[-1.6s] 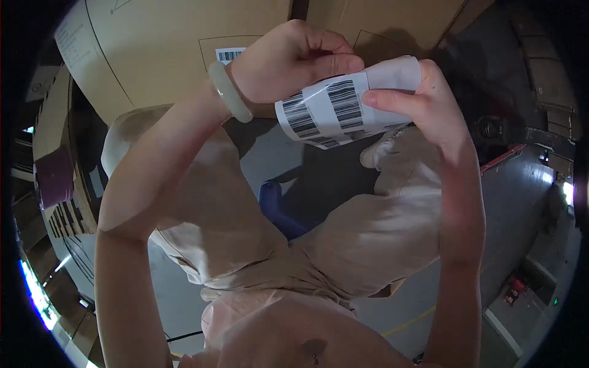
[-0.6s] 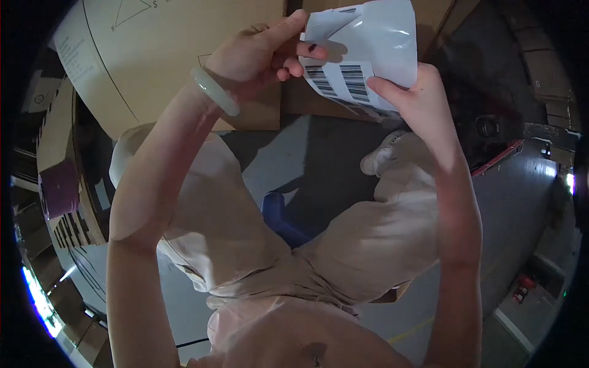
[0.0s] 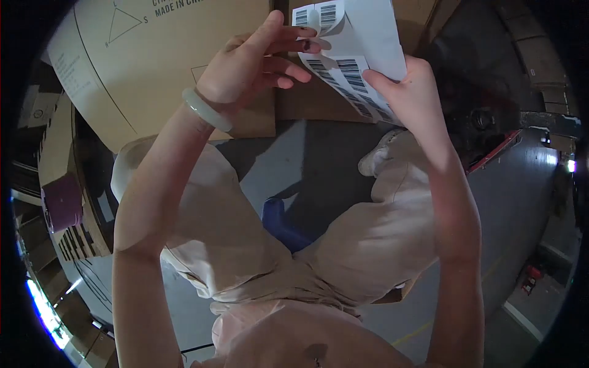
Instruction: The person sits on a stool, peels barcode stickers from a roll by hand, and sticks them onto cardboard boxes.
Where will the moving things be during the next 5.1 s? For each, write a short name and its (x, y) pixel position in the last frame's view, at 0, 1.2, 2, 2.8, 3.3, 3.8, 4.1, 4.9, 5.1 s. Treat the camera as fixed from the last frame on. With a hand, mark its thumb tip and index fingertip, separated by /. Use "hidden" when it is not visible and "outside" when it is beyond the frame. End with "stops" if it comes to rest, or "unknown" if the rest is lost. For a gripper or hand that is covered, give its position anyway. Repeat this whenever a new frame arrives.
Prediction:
white barcode sticker sheet: (362, 60) (373, 157) (385, 192) (380, 185) (379, 184) (379, 179) (380, 180) (387, 179) (393, 176)
white barcode sticker: (318, 18) (364, 62) hidden hidden hidden hidden hidden hidden hidden
left hand: (284, 16)/(316, 33) (349, 60)/(344, 41) unknown
right hand: (367, 74)/(366, 62) (399, 168)/(390, 153) (415, 197)/(413, 194) (413, 192)/(409, 188) (411, 190)/(409, 187) (413, 188)/(411, 184) (415, 188)/(413, 183) (418, 189)/(412, 185) (421, 187)/(413, 181)

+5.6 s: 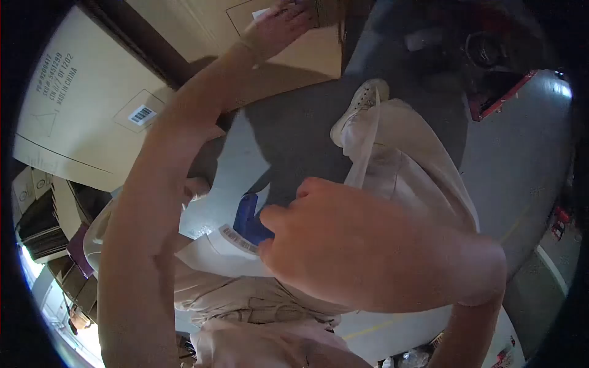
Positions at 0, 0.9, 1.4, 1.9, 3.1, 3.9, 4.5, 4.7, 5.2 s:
white barcode sticker sheet: (236, 252) (248, 256) (261, 238) (236, 249) (101, 258) (145, 257) (140, 253) (139, 261) (151, 262)
flattened brown cardboard box: (230, 32) outside outside (167, 59) hidden hidden hidden hidden hidden
left hand: (295, 44)/(309, 23) (344, 25)/(366, 9) (289, 22)/(284, 6) (169, 45)/(156, 42) (79, 254)/(73, 240) (110, 218)/(97, 201) (97, 221)/(84, 201) (103, 240)/(95, 211) (92, 226)/(115, 210)
right hand: (309, 267)/(302, 258) (311, 262)/(306, 250) (315, 245)/(305, 241) (292, 251)/(278, 245) (99, 267)/(61, 174) (121, 248)/(108, 220) (107, 229)/(105, 201) (100, 242)/(101, 210) (102, 224)/(102, 203)

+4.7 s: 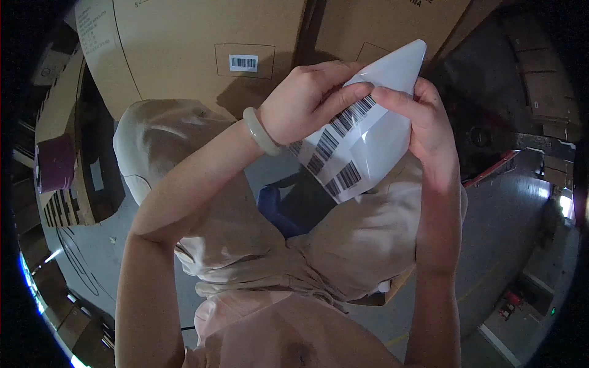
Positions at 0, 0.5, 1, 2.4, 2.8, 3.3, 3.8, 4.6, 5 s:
white barcode sticker sheet: (359, 131) (346, 143) (359, 136) (381, 94) (390, 86) (402, 87) (396, 83) hidden hidden
white barcode sticker: (354, 114) (353, 111) (364, 111) (357, 42) (370, 38) (397, 41) (377, 42) (398, 72) (391, 66)
left hand: (364, 94)/(368, 78) (359, 79)/(359, 91) (362, 80)/(363, 81) (326, 40)/(334, 48) (330, 36)/(349, 45) (329, 35)/(349, 51) (346, 49)/(357, 62) (394, 70)/(386, 66) (386, 63)/(377, 60)
right hand: (377, 93)/(368, 82) (378, 88)/(369, 80) (381, 88)/(370, 81) (400, 85)/(390, 78) (412, 76)/(404, 68) (423, 74)/(419, 67) (418, 70)/(417, 63) unknown

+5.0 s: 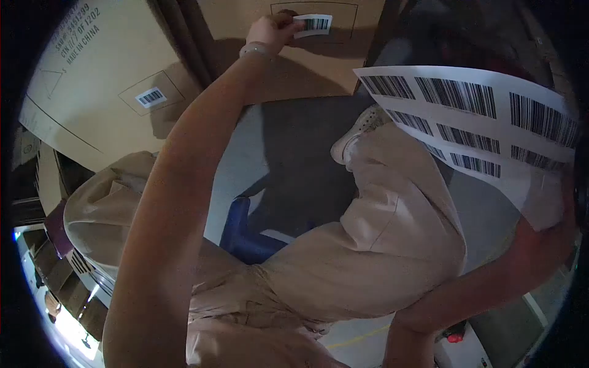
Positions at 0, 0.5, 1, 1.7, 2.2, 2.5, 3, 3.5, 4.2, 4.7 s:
left hand: (301, 24)/(293, 24) (302, 28)/(295, 28) (300, 23)/(290, 24) (299, 24)/(294, 30) (302, 24)/(292, 26) (304, 24)/(293, 25) (303, 22)/(291, 24) (302, 22)/(290, 23) (306, 28)/(297, 27) (305, 37)/(300, 35)

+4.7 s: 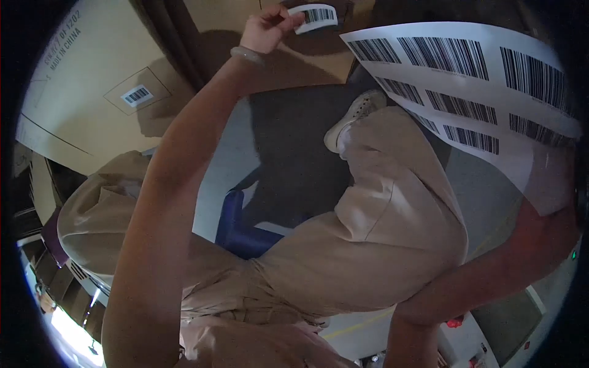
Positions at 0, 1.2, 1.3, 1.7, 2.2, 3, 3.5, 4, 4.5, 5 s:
white barcode sticker sheet: hidden hidden hidden hidden hidden hidden (474, 96) (482, 95) (496, 77) hidden
white barcode sticker: (314, 17) (312, 8) (311, 7) (311, 7) (304, 4) (302, 7) (302, 7) (302, 7) hidden hidden
flattened brown cardboard box: (285, 44) (285, 44) (285, 44) (285, 44) (285, 44) (253, 6) (254, 7) outside (141, 61) hidden
left hand: (296, 24)/(291, 22) (295, 8)/(284, 9) (295, 7)/(283, 7) (294, 4)/(281, 4) (305, 32)/(328, 20) (351, 13)/(378, 3) (347, 13)/(371, 3) (290, 12)/outside (167, 28)/(161, 25) unknown

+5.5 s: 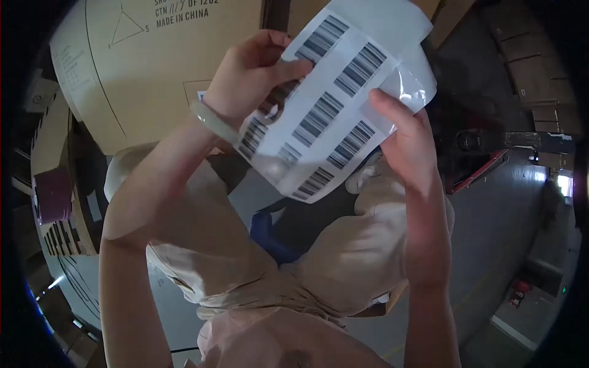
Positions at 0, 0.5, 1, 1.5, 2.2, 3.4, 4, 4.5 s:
white barcode sticker sheet: (336, 103) (335, 119) (330, 143) (337, 134) (331, 139) (363, 105) (379, 73) (444, 85)
white barcode sticker: hidden hidden (323, 124) (331, 118) hidden (352, 60) (350, 45) (330, 66)
left hand: (308, 68)/(307, 53) (344, 101)/(357, 73) (348, 93)/(348, 88) (348, 82)/(349, 80) (346, 91)/(345, 85) (325, 42)/(340, 65) (333, 54)/(348, 76) (314, 64)/(311, 76)
right hand: (381, 95)/(368, 69) (355, 106)/(346, 87) (353, 113)/(346, 99) (358, 113)/(351, 99) (350, 114)/(346, 102) (366, 102)/(364, 93) (365, 92)/(365, 79) (452, 105)/(454, 100)

